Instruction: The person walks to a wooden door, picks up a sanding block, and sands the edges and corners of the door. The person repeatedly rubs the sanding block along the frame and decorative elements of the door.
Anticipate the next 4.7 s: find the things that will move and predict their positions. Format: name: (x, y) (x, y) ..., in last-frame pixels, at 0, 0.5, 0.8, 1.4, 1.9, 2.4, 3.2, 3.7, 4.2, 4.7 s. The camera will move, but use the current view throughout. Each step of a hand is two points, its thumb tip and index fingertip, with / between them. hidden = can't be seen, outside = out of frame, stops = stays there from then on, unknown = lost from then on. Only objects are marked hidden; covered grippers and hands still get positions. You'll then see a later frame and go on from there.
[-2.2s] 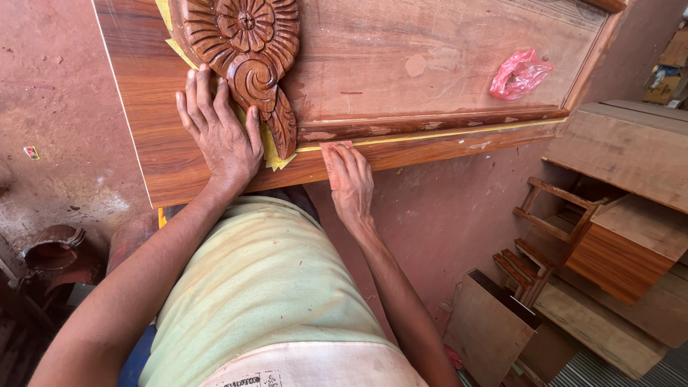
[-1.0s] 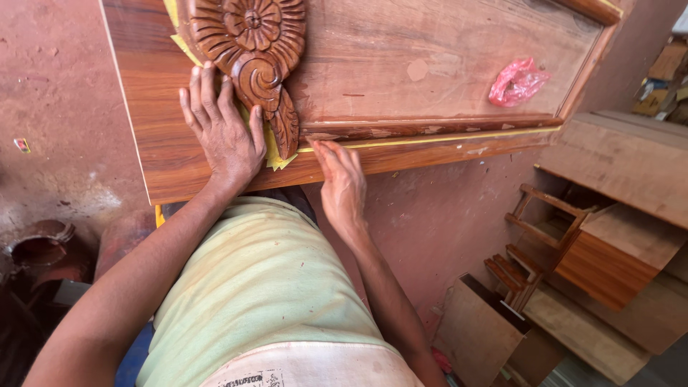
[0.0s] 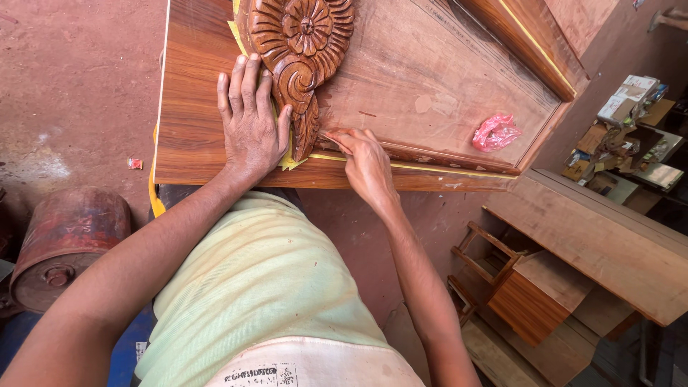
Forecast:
small flat red sanding block: (337, 141) (331, 153) (335, 141) (325, 163) (334, 139) (348, 143) (365, 153) (377, 162) (426, 167) (466, 181)
left hand: (290, 108)/(264, 73) (290, 109)/(264, 74) (290, 108)/(264, 74) (290, 109)/(264, 74) (290, 108)/(264, 74) (290, 109)/(264, 75) (290, 109)/(266, 74) (292, 112)/(271, 82) (286, 133)/(285, 138) (398, 201)/(385, 204)
right hand: (351, 152)/(330, 133) (341, 166)/(327, 145) (351, 157)/(328, 134) (335, 176)/(322, 156) (333, 151)/(324, 132) (360, 148)/(340, 132) (360, 159)/(357, 139) (378, 167)/(374, 151) (431, 170)/(425, 167) (475, 184)/(471, 173)

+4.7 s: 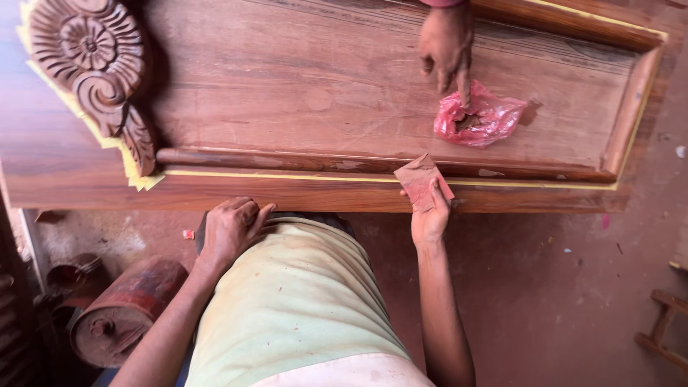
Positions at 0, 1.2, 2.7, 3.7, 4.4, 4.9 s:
small flat red sanding block: (423, 182) (441, 153) (649, 190) (687, 237) outside outside
left hand: (269, 206)/(254, 212) (514, 330)/(571, 289) (511, 173)/(509, 163) (677, 239)/outside (633, 182)/(619, 175) (623, 203)/(613, 178)
right hand: (435, 183)/(429, 169) (454, 148)/(445, 148) (656, 185)/(650, 176) outside/(665, 225) outside outside/(687, 149)

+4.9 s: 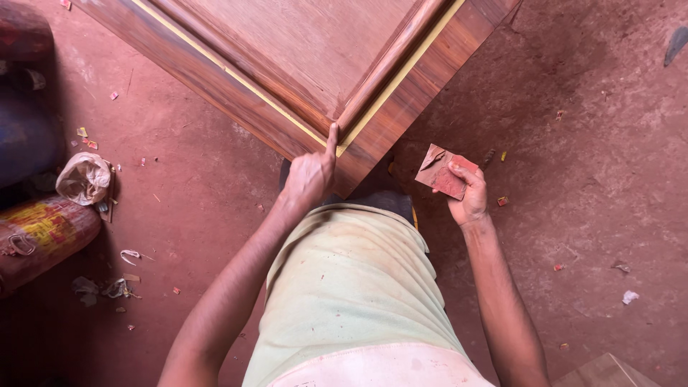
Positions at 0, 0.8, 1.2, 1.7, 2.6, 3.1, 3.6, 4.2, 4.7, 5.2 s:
small flat red sanding block: (446, 172) (454, 168) (456, 163) (458, 167) (455, 165) (460, 167) (460, 167) (446, 158) (357, 135) (332, 150)
left hand: (319, 164)/(327, 126) (322, 161)/(328, 126) (319, 177)/(336, 142) (314, 170)/(336, 143) (316, 168)/(343, 143) (319, 171)/(335, 152) (331, 162)/(339, 122) (331, 164)/(332, 122) (277, 154)/(253, 131) (256, 91)/(226, 72)
right hand: (456, 165)/(450, 163) (464, 160)/(456, 156) (465, 154)/(458, 151) (468, 159)/(459, 156) (465, 156)/(455, 153) (469, 159)/(459, 156) (469, 159)/(460, 156) (454, 149)/(444, 146) (363, 139)/(348, 123) (339, 154)/(323, 131)

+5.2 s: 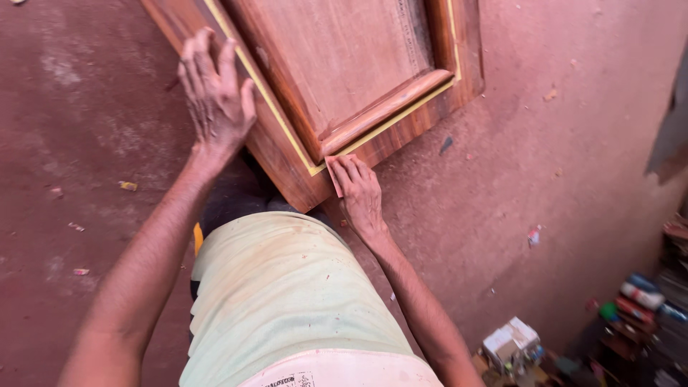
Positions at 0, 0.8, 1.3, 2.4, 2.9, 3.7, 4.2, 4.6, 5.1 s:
small flat red sanding block: (337, 175) (374, 150) (370, 151) (411, 105) (414, 95) (419, 104) (455, 81) (437, 141) (465, 217)
left hand: (245, 80)/(226, 46) (226, 39)/outside (228, 40)/outside (219, 50)/(202, 11) (226, 51)/(204, 14) (226, 47)/(207, 13) (222, 55)/(207, 22) (254, 37)/(265, 34) (437, 217)/(478, 210)
right hand: (340, 180)/(334, 156) (375, 154)/(371, 133) (373, 158)/(367, 134) (413, 110)/(408, 91) (417, 97)/(409, 92) (424, 105)/(413, 99) (455, 86)/(448, 73) (444, 130)/(432, 133) (471, 209)/(461, 209)

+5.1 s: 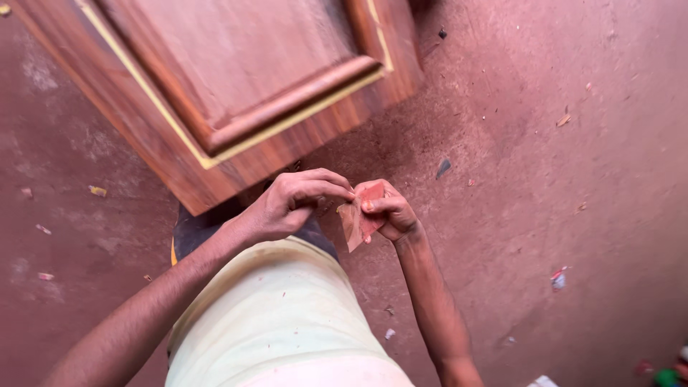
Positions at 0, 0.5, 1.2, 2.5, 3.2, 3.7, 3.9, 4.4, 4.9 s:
small flat red sanding block: (361, 215) (416, 236) (457, 129) (503, 28) (509, 19) (508, 19) (507, 19) (502, 26) (492, 31)
left hand: (306, 207)/(351, 198) (372, 229)/(416, 234) (371, 67)/(357, 50) (396, 82)/(361, 53) (404, 69)/(366, 53) (391, 86)/(359, 51) (390, 85)/(361, 51) (384, 80)/(366, 38) (428, 58)/(437, 14)
right hand: (368, 205)/(358, 205) (422, 225)/(407, 226) (465, 119)/(453, 114) (509, 17)/(490, 19) (516, 7)/(494, 9) (515, 7)/(493, 10) (512, 6)/(494, 10) (507, 12)/(491, 15) (497, 20)/(479, 21)

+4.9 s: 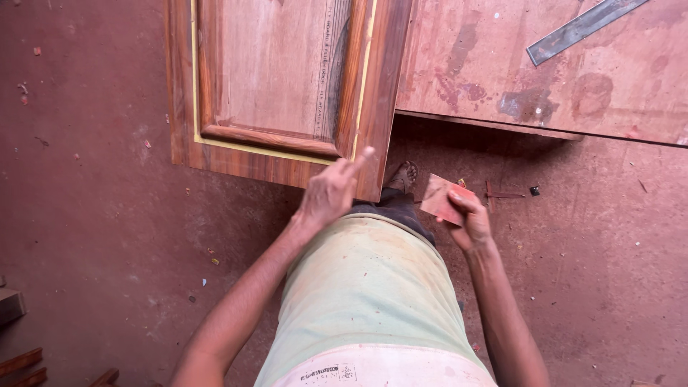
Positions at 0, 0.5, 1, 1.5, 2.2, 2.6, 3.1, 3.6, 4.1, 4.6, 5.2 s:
small flat red sanding block: (446, 200) (406, 190) (354, 84) (368, 73) (355, 88) (358, 91) (371, 26) (366, 5) (366, 11) (383, 118) (348, 189)
left hand: (350, 175)/(364, 148) (344, 186)/(375, 174) (261, 158)/(239, 131) (244, 163)/(223, 139) (245, 168)/(225, 145) (247, 168)/(229, 145) (246, 170)/(231, 148) (240, 169)/(224, 147) (238, 166)/(222, 145) (273, 168)/(257, 141) (304, 196)/(305, 164)
right hand: (452, 194)/(443, 185) (412, 180)/(398, 171) (368, 102)/(342, 85) (369, 80)/(357, 68) (365, 88)/(348, 77) (369, 88)/(351, 79) (379, 27)/(361, 25) (371, 5)/(360, 2) (371, 7)/(360, 8) (396, 121)/(372, 107) (351, 182)/(342, 180)

